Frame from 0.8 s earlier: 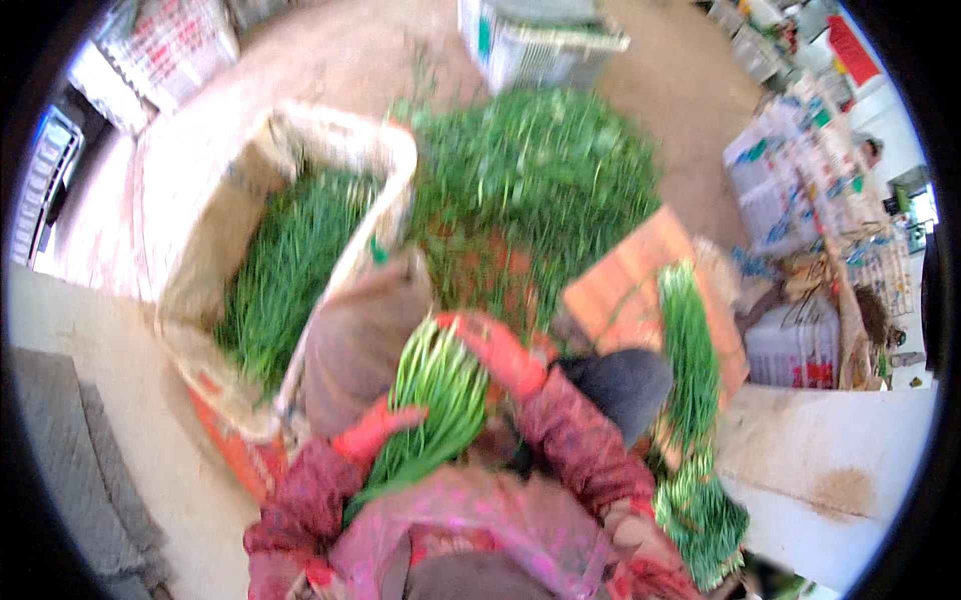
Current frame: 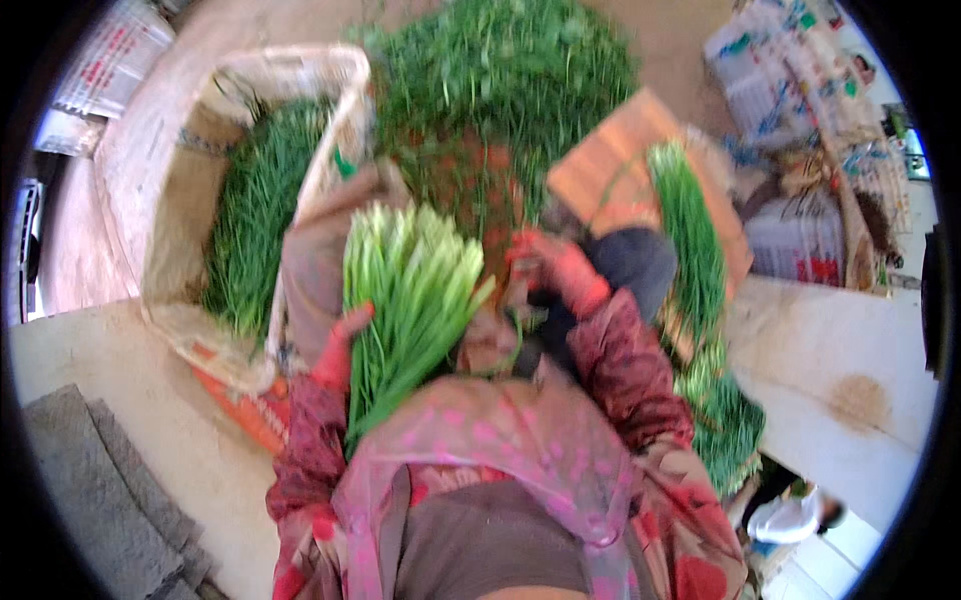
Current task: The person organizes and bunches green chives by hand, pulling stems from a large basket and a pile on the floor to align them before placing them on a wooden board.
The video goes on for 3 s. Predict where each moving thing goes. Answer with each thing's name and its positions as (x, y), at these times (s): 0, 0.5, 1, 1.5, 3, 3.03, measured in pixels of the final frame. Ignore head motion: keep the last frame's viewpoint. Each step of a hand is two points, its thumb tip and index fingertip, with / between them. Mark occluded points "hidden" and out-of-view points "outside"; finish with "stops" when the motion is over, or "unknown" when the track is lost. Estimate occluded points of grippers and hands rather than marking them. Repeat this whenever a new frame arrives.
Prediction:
bunch of green chives: (405, 307) (407, 317) (418, 310) (420, 312) (511, 163) (441, 152)
left hand: (369, 309)/(398, 305) (366, 316)/(395, 302) (389, 313)/(405, 293) (413, 305)/(421, 282) (478, 193)/(466, 119) (494, 226)/(494, 166)
right hand: (528, 242)/(511, 245) (460, 282)/(454, 281) (503, 232)/(463, 225) (423, 235)/(416, 217) (465, 20)/(485, 13) (466, 21)/(485, 14)

